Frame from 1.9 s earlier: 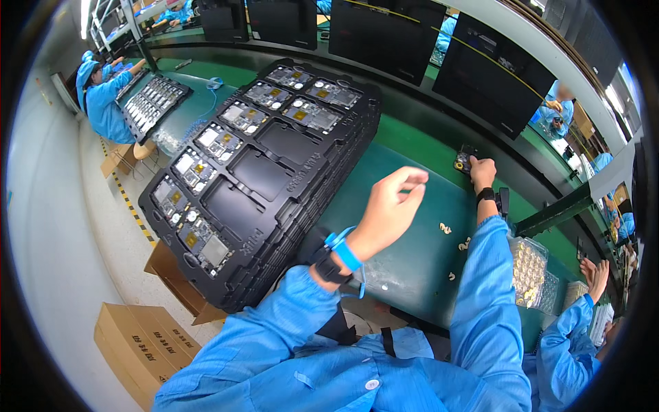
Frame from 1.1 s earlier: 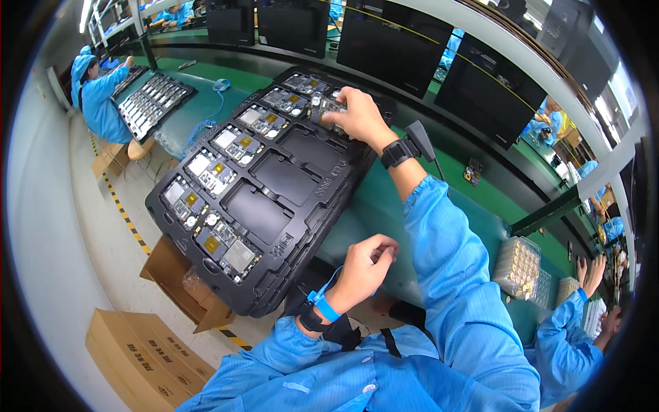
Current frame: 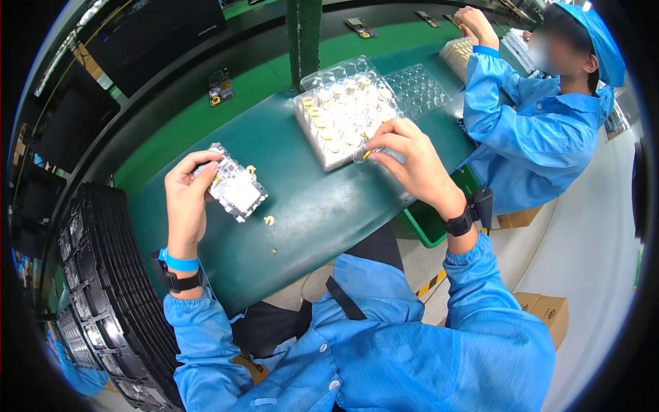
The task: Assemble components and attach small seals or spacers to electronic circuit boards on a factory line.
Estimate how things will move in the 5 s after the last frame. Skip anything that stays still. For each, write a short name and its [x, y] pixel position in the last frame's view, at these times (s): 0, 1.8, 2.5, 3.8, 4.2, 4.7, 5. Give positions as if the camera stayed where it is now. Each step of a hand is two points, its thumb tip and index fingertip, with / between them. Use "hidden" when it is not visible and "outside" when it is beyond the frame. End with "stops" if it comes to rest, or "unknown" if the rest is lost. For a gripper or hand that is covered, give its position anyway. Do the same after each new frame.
black circuit board with metal shield: [232, 183] [212, 181] [216, 185] [218, 196] [201, 171] [215, 146] [215, 131]
small yellow ring seal: [367, 153] [207, 167] [208, 166] [214, 178] [215, 166] [221, 140] [209, 167]
left hand: [215, 165]/[220, 154] [204, 174]/[207, 167] [204, 172]/[209, 171] [199, 172]/[204, 165] [175, 170]/[183, 161] [199, 174]/[206, 168] [204, 172]/[208, 165]
right hand: [376, 159]/[375, 148] [216, 173]/[216, 170] [216, 167]/[210, 161] [217, 172]/[221, 171] [217, 163]/[220, 162] [228, 138]/[231, 133] [216, 167]/[217, 161]

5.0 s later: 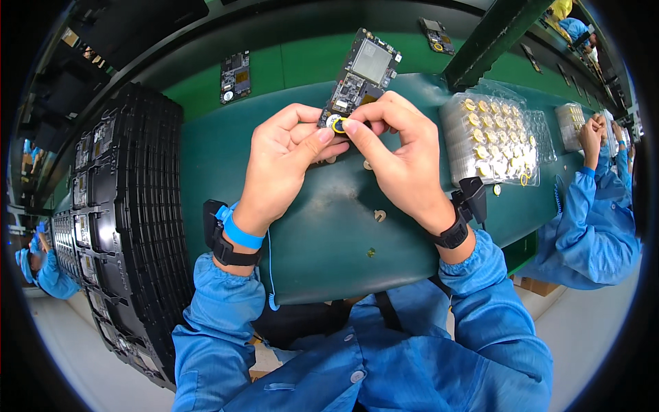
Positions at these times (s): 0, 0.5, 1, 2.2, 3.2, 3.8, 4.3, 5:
black circuit board with metal shield: [359, 83] [363, 85] [360, 84] [347, 81] [262, 60] hidden hidden [309, 52]
black circuit board with metal shield: hidden hidden hidden hidden [120, 124] [118, 125] [120, 118] [371, 184]
small yellow ring seal: [340, 125] [341, 126] [336, 123] [324, 119] hidden hidden hidden [305, 71]
left hand: [329, 127]/[333, 120] [335, 131]/[340, 120] [332, 127]/[338, 121] [324, 121]/[327, 115] [246, 92]/[236, 86] [267, 92]/[270, 95] [260, 96]/[266, 96] [348, 171]/[355, 156]
right hand: [351, 130]/[356, 123] [351, 130]/[357, 125] [348, 134]/[354, 125] [349, 138]/[341, 121] [267, 64]/[284, 62] [101, 131]/[106, 115] [117, 136]/[108, 108] [401, 166]/[407, 143]

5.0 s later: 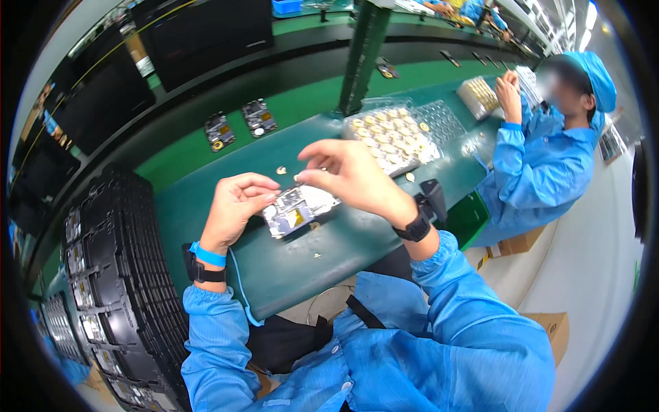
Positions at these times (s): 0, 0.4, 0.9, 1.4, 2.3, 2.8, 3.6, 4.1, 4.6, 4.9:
black circuit board with metal shield: [299, 207] [267, 182] [266, 180] [260, 178] [255, 180] [256, 180] [254, 181] [254, 183] [255, 187] [260, 201]
small yellow ring seal: hidden [418, 159] [280, 167] [246, 168] [246, 177] stops
left hand: [275, 199]/[278, 187] [246, 183]/[257, 179] [248, 180]/[256, 175] [240, 170]/[253, 176] [240, 170]/[247, 179] [240, 171]/[248, 179] [237, 169]/[246, 181] [234, 170]/[245, 179] [234, 169]/[243, 181] [243, 170]/[251, 183]
right hand: [305, 180]/[306, 164] [422, 169]/[420, 155] [289, 169]/[287, 160] [251, 165]/[248, 162] [253, 181]/[249, 171] [254, 180]/[250, 172] [252, 184]/[249, 176] [254, 182]/[247, 172] [254, 187]/[249, 176] [256, 186]/[255, 177]

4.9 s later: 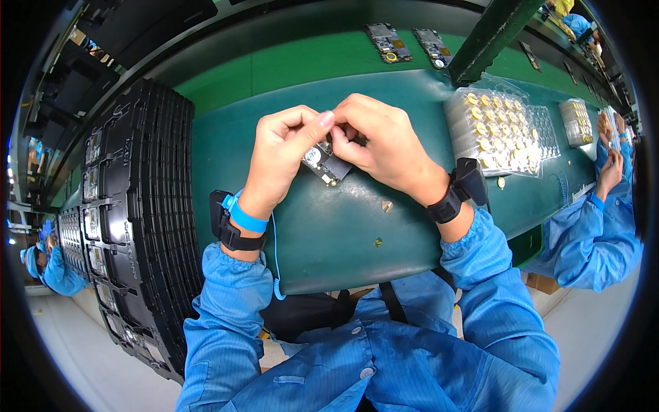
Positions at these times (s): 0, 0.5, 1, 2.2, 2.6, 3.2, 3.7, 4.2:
black circuit board with metal shield: [332, 152] [340, 144] [331, 149] [314, 141] [316, 132] [308, 132] [280, 132] hidden
small yellow ring seal: [318, 125] [320, 123] [322, 121] hidden hidden hidden [310, 93] hidden
tan C-shaped backing paper: hidden [349, 99] [353, 168] stops
left hand: [322, 112]/[328, 131] [325, 126]/[325, 137] [324, 127]/[325, 131] [295, 112]/[296, 132] [291, 110]/[296, 129] [287, 112]/[292, 124] [261, 111]/[268, 114] [256, 119]/[261, 117]
right hand: [335, 137]/[336, 125] [357, 99]/[359, 101] [334, 127]/[333, 125] [320, 122]/[336, 125] [319, 132]/[331, 132] [320, 117]/[331, 119] [314, 106]/[326, 104] [264, 113]/[275, 102]

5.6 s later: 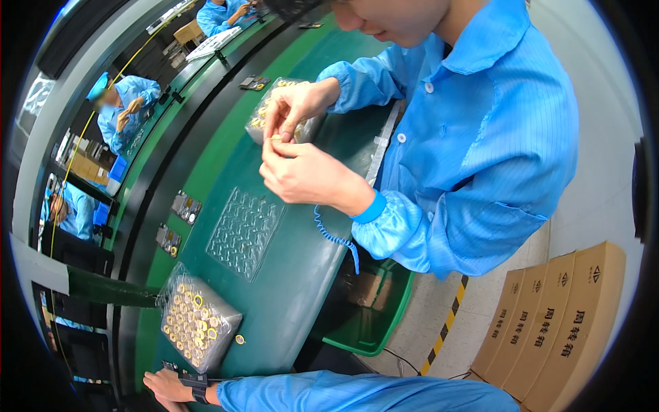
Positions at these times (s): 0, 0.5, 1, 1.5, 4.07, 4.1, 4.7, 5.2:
black circuit board with metal shield: hidden [166, 370] [147, 360] [142, 355] [140, 358] [139, 357] [143, 356] [145, 357]
small yellow ring seal: hidden [147, 360] [156, 365] [146, 366] [156, 377] stops
left hand: [158, 370]/[160, 366] [159, 374]/[158, 367] [149, 369]/[146, 360] [161, 373]/[151, 360] [153, 381]/[149, 369] stops
right hand: [152, 390]/[149, 384] [150, 361]/[151, 358] [157, 366]/[160, 365] [150, 366]/[153, 364] [157, 376]/[159, 374] stops

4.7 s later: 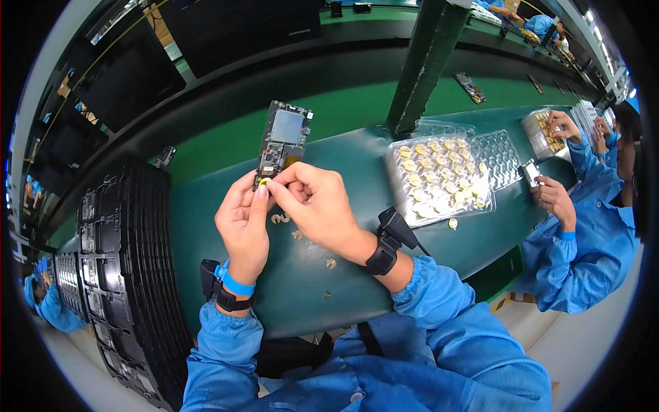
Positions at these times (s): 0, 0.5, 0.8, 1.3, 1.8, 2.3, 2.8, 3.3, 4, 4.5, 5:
black circuit board with metal shield: [282, 144] [278, 148] [265, 150] [267, 151] [266, 153] [270, 149] [296, 136] [280, 143] [278, 145] [281, 143] [267, 139]
small yellow ring seal: [265, 183] [261, 184] [251, 186] [253, 185] [252, 189] [256, 185] [277, 174] [264, 185] [261, 183] [268, 183] [274, 179]
left hand: [262, 188]/[262, 167] [258, 189]/[255, 168] [247, 191]/[246, 171] [247, 190]/[248, 171] [246, 191]/[249, 174] [250, 188]/[252, 170] [270, 182]/[267, 163] [258, 189]/[262, 169] [253, 185]/[258, 166] [262, 190]/[264, 163] [246, 180]/[247, 156]
right hand: [275, 185]/[280, 186] [273, 185]/[279, 189] [265, 185]/[272, 188] [265, 186]/[275, 190] [264, 189]/[273, 194] [267, 185]/[278, 192] [289, 178]/[292, 181] [276, 189]/[278, 182] [277, 187]/[276, 179] [275, 191]/[278, 185] [273, 187]/[279, 179]

